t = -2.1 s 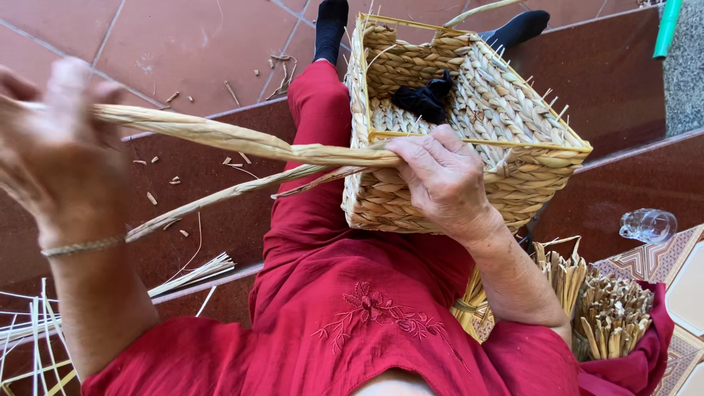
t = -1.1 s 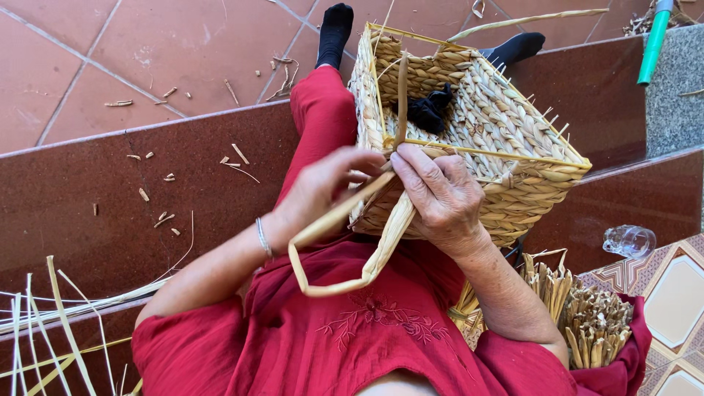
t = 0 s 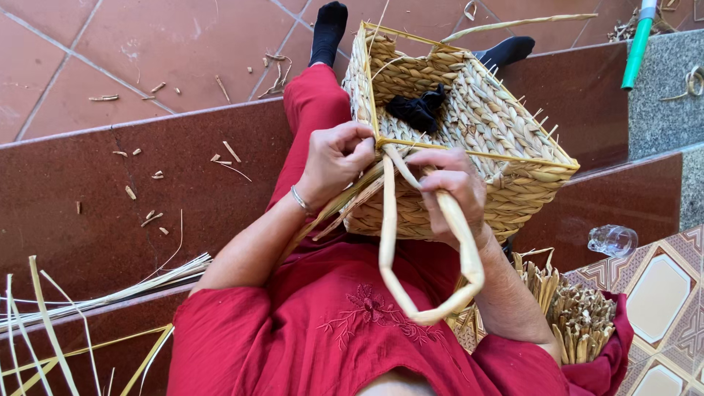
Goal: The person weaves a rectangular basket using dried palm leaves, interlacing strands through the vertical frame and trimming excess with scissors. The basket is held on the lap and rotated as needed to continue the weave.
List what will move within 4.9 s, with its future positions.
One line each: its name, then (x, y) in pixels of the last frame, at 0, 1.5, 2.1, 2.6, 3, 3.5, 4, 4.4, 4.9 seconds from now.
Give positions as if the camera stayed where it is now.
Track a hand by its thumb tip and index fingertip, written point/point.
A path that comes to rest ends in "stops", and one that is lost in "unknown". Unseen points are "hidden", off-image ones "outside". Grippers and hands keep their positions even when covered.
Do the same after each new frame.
rectangular woven basket: (453, 134) (465, 135) (460, 137) (466, 132) (466, 135) (461, 137) (480, 135) (485, 148) (399, 124)
thick pale dried leaf strand: (424, 316) (295, 109) (277, 139) (274, 133) (307, 118) (259, 119) (334, 90) (403, 121) (348, 193)
tan dried leaf strand: (319, 220) (319, 220) (319, 220) (319, 220) (376, 168) (244, 149) (399, 46) (466, 44) (520, 55)
left hand: (365, 137)/(370, 134) (373, 139)/(369, 116) (359, 152)/(348, 147) (358, 131)/(353, 124) (373, 180)/(375, 142) (368, 134)/(366, 118) (352, 140)/(357, 129) (358, 81)/(336, 70) (293, 111)/(249, 69)
right hand: (416, 177)/(425, 179) (422, 159)/(436, 119) (415, 160)/(428, 137) (410, 150)/(433, 133) (403, 146)/(404, 126) (389, 148)/(405, 128) (469, 108)/(470, 101) (578, 136)/(590, 130) (551, 122)/(557, 121)

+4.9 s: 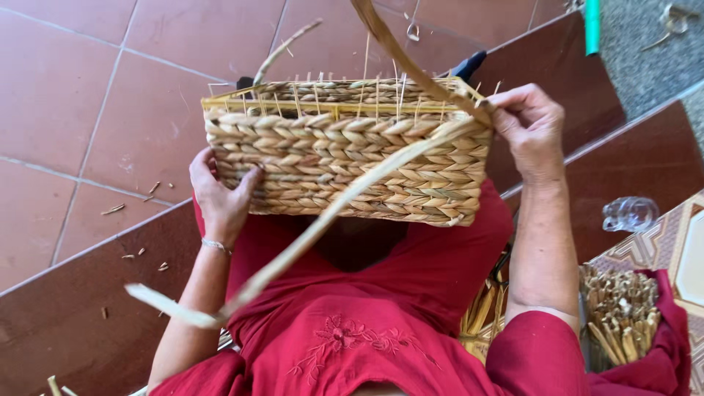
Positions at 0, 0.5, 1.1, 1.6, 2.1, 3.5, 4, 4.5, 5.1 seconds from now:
rectangular woven basket: (347, 152) (353, 149) (357, 147) (341, 162) (350, 142) (357, 146) (362, 145) (357, 149) (356, 150)
thick pale dried leaf strand: (319, 225) (368, 214) (375, 219) (328, 273) (388, 224) (396, 205) (433, 224) (407, 204) (416, 193)
tan dried leaf strand: (405, 61) (407, 103) (465, 89) (377, 134) (353, 113) (436, 140) (381, 234) (308, 125) (322, 144)
left hand: (260, 168)/(216, 145) (268, 174)/(233, 144) (441, 145)/(448, 120) (451, 193)/(452, 183) (415, 150)/(430, 129) (426, 145)/(433, 121) (431, 184)/(448, 168) (379, 149)/(387, 134) (399, 199)/(404, 171)
right hand: (493, 104)/(498, 101) (485, 134)/(478, 119) (474, 146)/(475, 136) (451, 157)/(461, 146) (458, 148)/(463, 142) (460, 152)/(459, 137) (447, 147)/(455, 140) (441, 145)/(447, 145) (439, 134)/(444, 130)

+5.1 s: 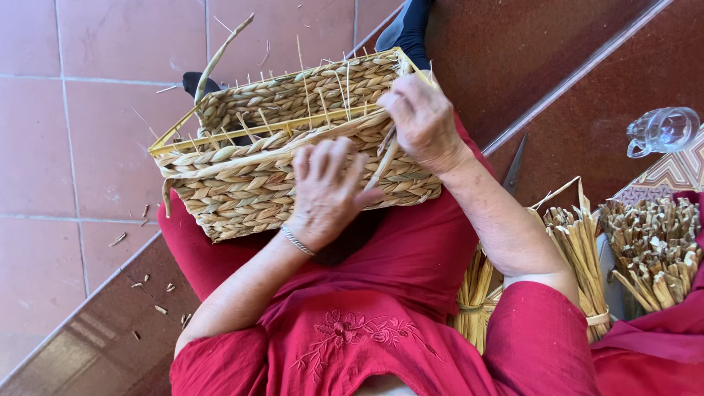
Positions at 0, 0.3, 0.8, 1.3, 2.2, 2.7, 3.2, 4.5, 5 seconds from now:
rectangular woven basket: (299, 148) (292, 145) (294, 153) (297, 153) (298, 152) (307, 151) (321, 150) (312, 172) (367, 139)
thick pale dried leaf strand: (380, 173) (243, 160) (288, 137) (302, 134) (348, 138) (322, 213) (330, 205) (298, 210) (381, 155)
tan dried leaf strand: (259, 157) (232, 170) (234, 183) (216, 258) (214, 263) (392, 122) (381, 118) (322, 115) (367, 124)
long tapered dried leaf strand: hidden hidden hidden hidden hidden hidden hidden (551, 233) (440, 221)
left hand: (365, 183)/(358, 154) (321, 154)/(329, 138) (360, 122)/(357, 111) (373, 157)/(378, 148) (373, 139)/(361, 127) (364, 124)/(353, 127) (356, 123)/(341, 122) (280, 132)/(271, 137) (295, 181)/(309, 160)
right hand: (386, 98)/(386, 94) (389, 127)/(383, 109) (385, 120)/(384, 110) (372, 115)/(379, 112) (373, 126)/(379, 121) (417, 122)/(422, 83) (400, 101)/(405, 97) (471, 183)/(480, 186) (341, 199)/(346, 185)

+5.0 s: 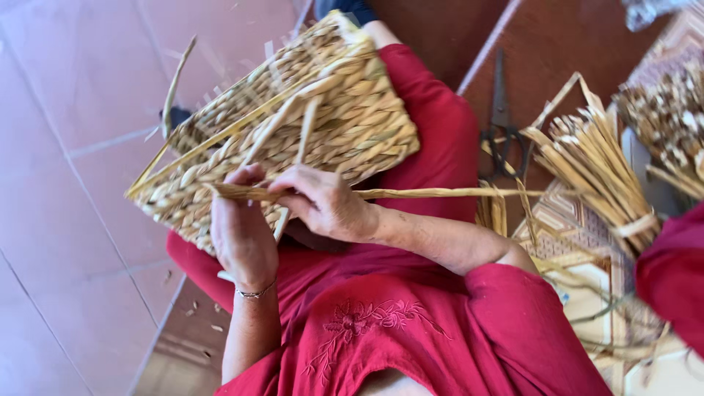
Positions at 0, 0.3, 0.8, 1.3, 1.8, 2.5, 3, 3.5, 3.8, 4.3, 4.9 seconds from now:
rectangular woven basket: (280, 137) (240, 153) (231, 156) (242, 158) (237, 158) (241, 163) (239, 159) (245, 159) (239, 163) (249, 166) (242, 166)
thick pale dried leaf strand: (301, 148) (276, 198) (272, 203) (199, 292) (212, 243) (199, 89) (170, 168) (172, 203) (175, 189) (172, 200) (197, 282)
tan dried leaf strand: (275, 123) (253, 140) (249, 142) (250, 146) (250, 150) (269, 159) (283, 165) (284, 165) (285, 168) (286, 175) (288, 183)
long tapered dried leaf strand: (385, 194) (189, 262) (94, 270) (187, 206) (197, 214) (190, 241) (187, 265) (189, 261) (188, 230) (140, 168) (122, 161)
left hand: (230, 198)/(241, 174) outside (210, 173)/(194, 166) (313, 117)/(305, 114) (279, 187)/(274, 171) (292, 105)/(284, 104) (268, 150)/(251, 127) (265, 169)/(251, 163) (263, 169)/(257, 155) (275, 132)/(266, 116) (278, 157)/(265, 141)
right hand: (278, 201)/(273, 187) (307, 110)/(303, 99) (306, 107)/(302, 105) (319, 112)/(312, 107) (292, 98)/(283, 98) (300, 107)/(291, 101) (289, 119)/(282, 112) (286, 102)/(280, 96) (292, 127)/(272, 116) (294, 124)/(279, 116) (275, 133)/(270, 128)

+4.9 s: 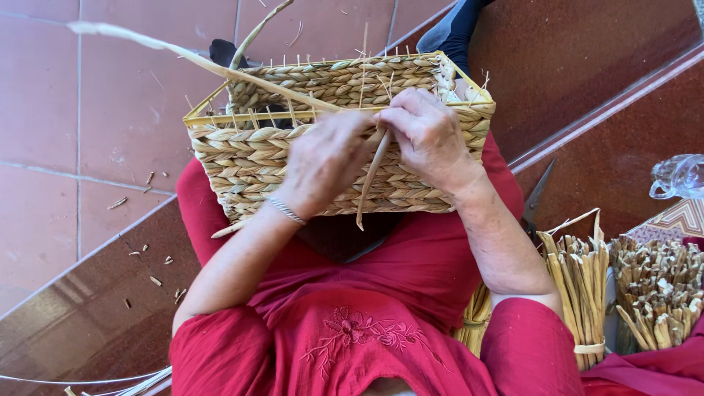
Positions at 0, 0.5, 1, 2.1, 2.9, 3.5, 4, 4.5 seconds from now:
rectangular woven basket: (336, 137) (337, 137) (334, 137) (340, 139) (338, 142) (350, 129) stops
thick pale dried leaf strand: (233, 228) (334, 132) (256, 151) (245, 97) (221, 178) (237, 136) (202, 142) (234, 183)
tan dried leaf strand: (371, 176) (370, 178) hidden (351, 146) hidden hidden (331, 142) (331, 142)
long tapered dried leaf strand: (220, 70) (236, 193) (223, 161) (199, 225) (213, 228) (246, 162) (337, 232) (377, 203)
left hand: (361, 142)/(361, 122) (321, 145)/(314, 136) (341, 156)/(341, 145) (368, 164)/(369, 144) (325, 155)/(325, 137) (231, 164)/(230, 165) (289, 124)/(287, 106) (353, 173)/(364, 145)
right hand: (378, 122)/(379, 116) (378, 109)/(391, 103) (378, 136)/(366, 113) (369, 123)/(369, 118) (368, 115)/(381, 107) (364, 141)/(357, 117) (359, 151)/(368, 139) (367, 161)/(371, 149)

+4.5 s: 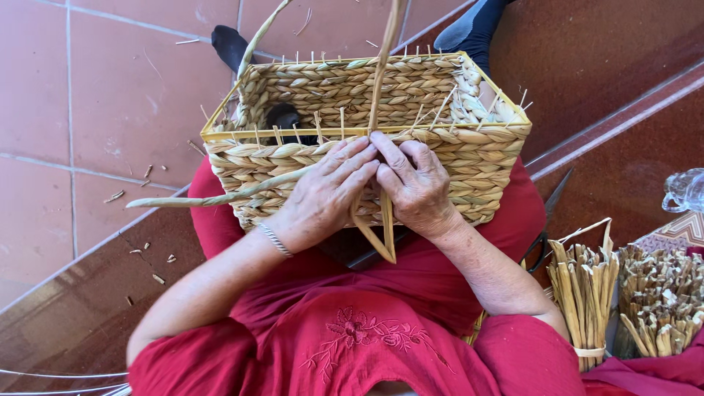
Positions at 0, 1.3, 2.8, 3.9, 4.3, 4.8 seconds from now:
rectangular woven basket: (363, 141) (376, 136) (360, 142) (357, 137) (355, 139) (357, 132)
thick pale dried leaf strand: (236, 196) (311, 127) (305, 137) (215, 107) (258, 129) (219, 192)
long tapered dried leaf strand: (385, 220) (357, 110) (171, 60) (235, 76) (311, 91) (244, 130)
left hand: (360, 188)/(374, 161) (328, 43)/(315, 28) (279, 133)/(287, 127) (312, 135)/(308, 125) (308, 78)/(305, 65) (316, 168)/(319, 158)
right hand: (375, 176)/(381, 165) (382, 171)/(409, 156) (360, 143)/(362, 130) (361, 143)/(351, 122) (366, 134)/(359, 108) (369, 125)/(362, 100)

